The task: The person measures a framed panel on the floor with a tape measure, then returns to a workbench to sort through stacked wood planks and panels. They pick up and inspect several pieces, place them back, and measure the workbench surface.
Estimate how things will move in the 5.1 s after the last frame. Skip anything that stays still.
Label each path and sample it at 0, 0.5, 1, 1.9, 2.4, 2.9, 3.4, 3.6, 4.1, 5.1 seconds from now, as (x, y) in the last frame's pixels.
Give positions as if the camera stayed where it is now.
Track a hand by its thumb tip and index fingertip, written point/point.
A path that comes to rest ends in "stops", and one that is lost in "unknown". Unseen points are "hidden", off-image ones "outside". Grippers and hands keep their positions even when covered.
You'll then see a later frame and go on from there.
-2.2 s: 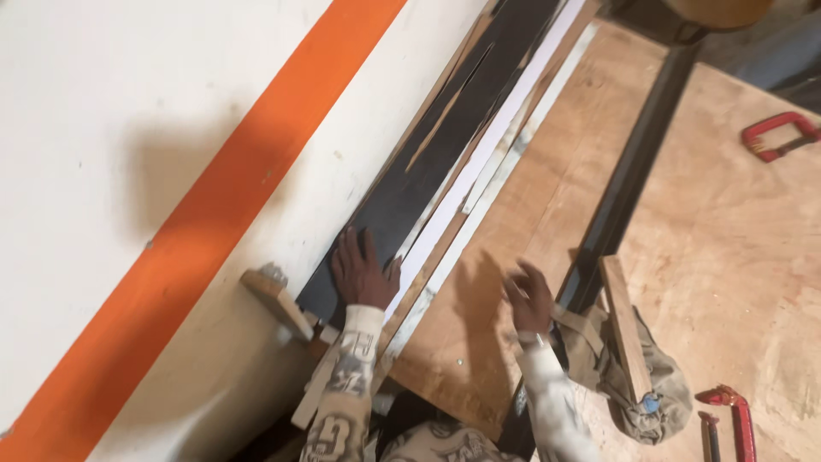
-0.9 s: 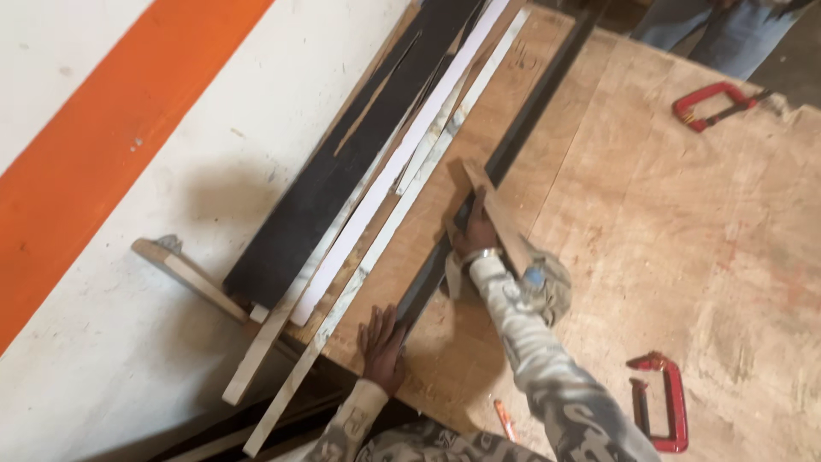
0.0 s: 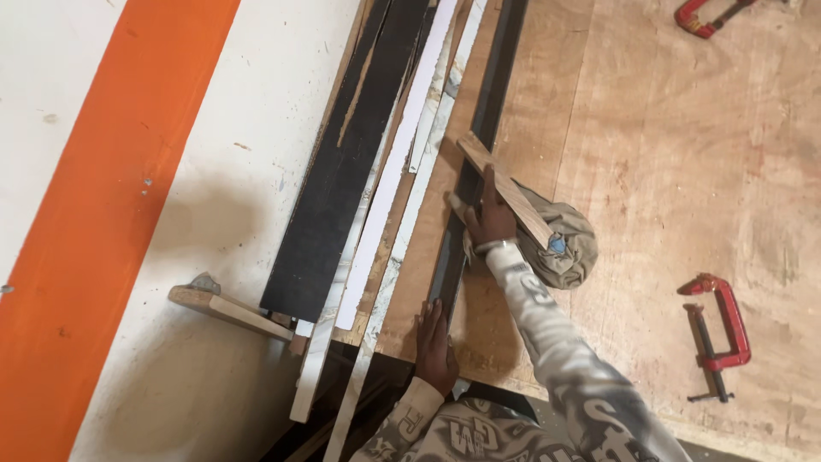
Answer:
long dark metal angle bar: (486, 118) (488, 126) (490, 128) (479, 142) stops
short wooden stick: (507, 193) (548, 199) (666, 293) (638, 282) (500, 221) (419, 201) (374, 192) (390, 194) (406, 206) (406, 206)
beige cloth rag: (554, 241) (510, 245) (623, 316) (587, 319) (516, 315) (443, 269) (388, 249) (381, 245) (360, 266) (360, 266)
red C-clamp: (723, 331) (723, 331) (723, 331) (679, 315) (521, 238) (432, 213) (429, 236) stops
small orange blade case: (572, 374) (572, 374) (572, 374) (561, 330) (505, 279) (385, 258) (330, 251) (345, 254) stops
left hand: (446, 339)/(441, 305) (457, 343)/(444, 305) (461, 341)/(447, 304) (561, 329)/(557, 317) (530, 281)/(515, 250) (395, 248)/(387, 238) (391, 254)/(353, 227) (420, 274)/(387, 250) (681, 338)/(677, 318) (611, 247)/(612, 246)
right hand: (467, 207)/(494, 164) (551, 263)/(597, 228) (682, 344)/(727, 339) (630, 351)/(656, 328) (523, 311)/(531, 281) (463, 257)/(467, 237) (460, 320)/(455, 294) (616, 346)/(610, 325) outside outside

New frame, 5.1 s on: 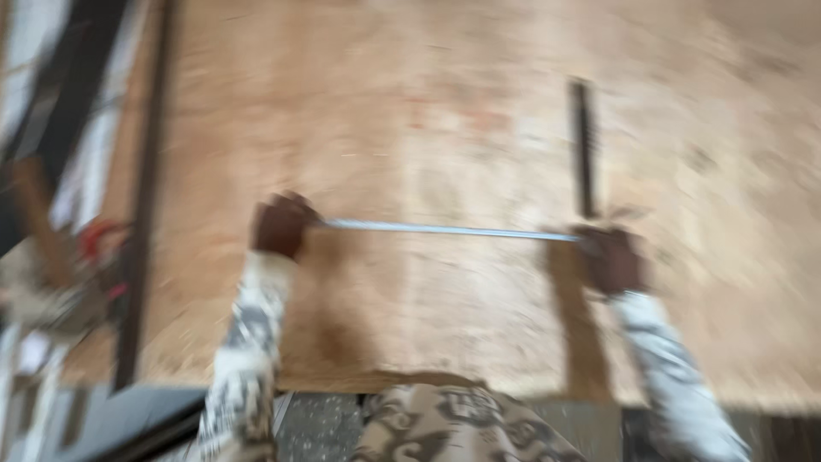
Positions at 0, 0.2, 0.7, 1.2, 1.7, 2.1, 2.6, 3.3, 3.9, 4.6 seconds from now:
white and yellow tape measure: (593, 240) (593, 230) (533, 212) (566, 201) (616, 209) (617, 212) (683, 201) (660, 195) (658, 203) (673, 220)
left hand: (308, 221)/(312, 220) (189, 200)/(192, 193) (385, 205)/(379, 185) (407, 190)/(408, 177) (400, 196)/(406, 184) (363, 196)/(370, 184) (364, 194)/(365, 183) (368, 213)/(353, 190) (219, 309)/(200, 316) (155, 365)/(87, 374)
right hand: (582, 248)/(579, 227) (589, 229)/(590, 222) (531, 217)/(534, 210) (552, 204)/(556, 200) (599, 215)/(603, 207) (602, 210)/(613, 204) (660, 208)/(649, 192) (637, 206)/(638, 200) (643, 206)/(642, 200) (643, 219)/(650, 215)

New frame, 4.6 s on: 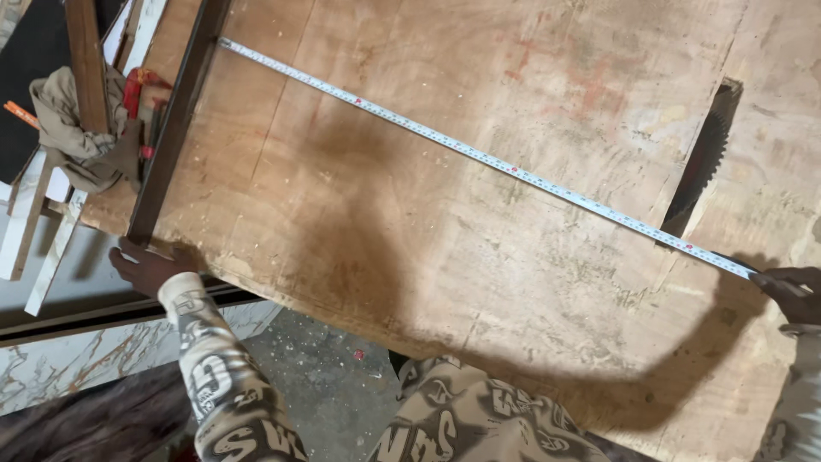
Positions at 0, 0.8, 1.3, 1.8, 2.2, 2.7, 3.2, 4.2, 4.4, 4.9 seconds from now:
long dark metal angle bar: (208, 26) (216, 27) (223, 44) (246, 67) (261, 53) (268, 50) (272, 52) (281, 55) (278, 74) (281, 56)
white and yellow tape measure: (774, 282) (550, 305) (305, 210) (216, 190) (235, 224) (248, 221) (245, 216) (251, 219) stops
left hand: (175, 236)/(110, 222) (168, 231)/(152, 225) (182, 246)/(171, 227) (187, 261)/(188, 241) (191, 269)/(197, 261) (200, 266)/(209, 255) (208, 265)/(218, 249) (217, 271)/(228, 253) (214, 270)/(227, 259) (213, 279)/(229, 258)
right hand: (735, 268)/(745, 266) (534, 289)/(562, 268) (288, 203)/(303, 186) (191, 189)/(219, 157) (218, 219)/(240, 188) (229, 213)/(249, 197) (229, 204)/(245, 197) (236, 208)/(255, 209) stops

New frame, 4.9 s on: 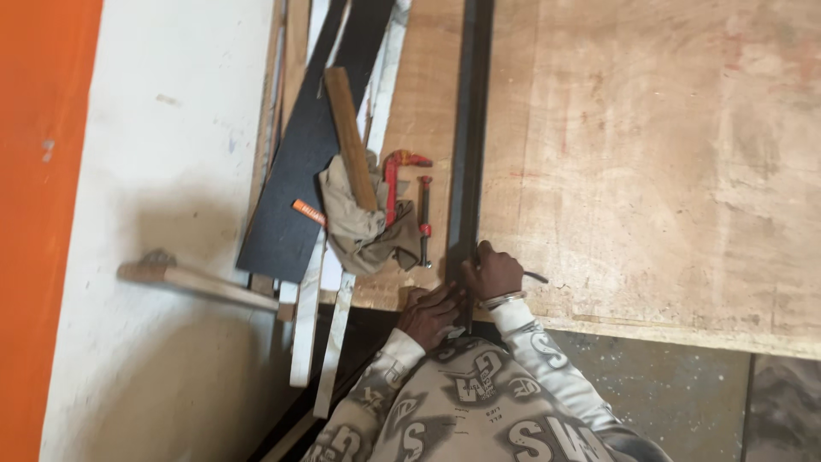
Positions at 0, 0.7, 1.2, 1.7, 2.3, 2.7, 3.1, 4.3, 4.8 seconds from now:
long dark metal angle bar: (472, 103) (473, 107) (473, 111) (469, 114) (465, 109) (463, 106) (461, 115) (473, 74) (473, 74)
white and yellow tape measure: (484, 267) (485, 271) (484, 269) (478, 265) (473, 254) (468, 270) (469, 270) (574, 264) outside
left hand: (448, 332)/(463, 306) (449, 335)/(465, 304) (446, 326)/(459, 306) (437, 324)/(452, 306) (437, 316)/(445, 301) (436, 324)/(442, 311) (434, 319)/(442, 306) (556, 278)/(563, 263) (474, 168)/(481, 163)
right hand: (462, 258)/(479, 255) (464, 262)/(482, 258) (464, 261)/(482, 259) (458, 256)/(476, 257) (450, 253)/(469, 247) (446, 268)/(463, 265) (448, 264)/(467, 257) (569, 269)/(575, 245) outside

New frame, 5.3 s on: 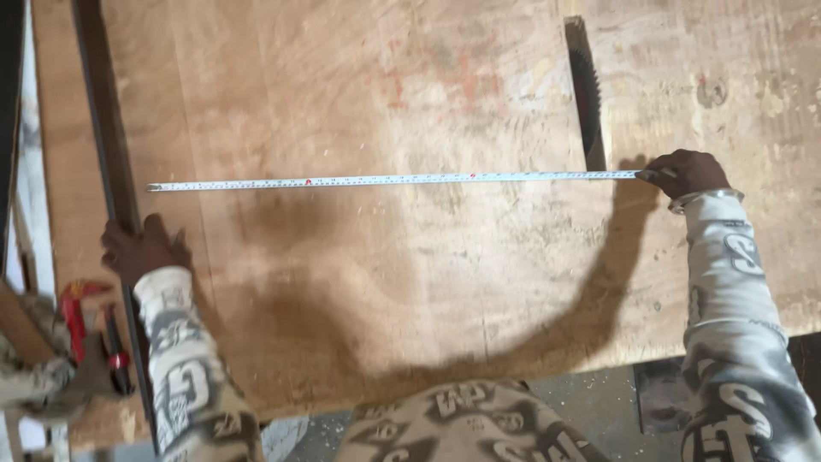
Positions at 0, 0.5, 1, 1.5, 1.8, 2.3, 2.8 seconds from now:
white and yellow tape measure: (662, 173) (631, 154) (664, 148) (656, 151) (651, 151) (646, 143) (634, 145)
left hand: (182, 231)/(156, 218) (201, 198)/(199, 190) (188, 210)/(180, 209) (266, 203)/(259, 199) (481, 185)/(481, 172) (516, 156)/(511, 152) (380, 290)/(372, 289)
right hand: (634, 174)/(640, 163) (613, 166)/(613, 158) (639, 160)/(635, 152) (634, 163)/(631, 155) (629, 164)/(626, 155) (620, 156)/(620, 146) (618, 152)/(619, 144)

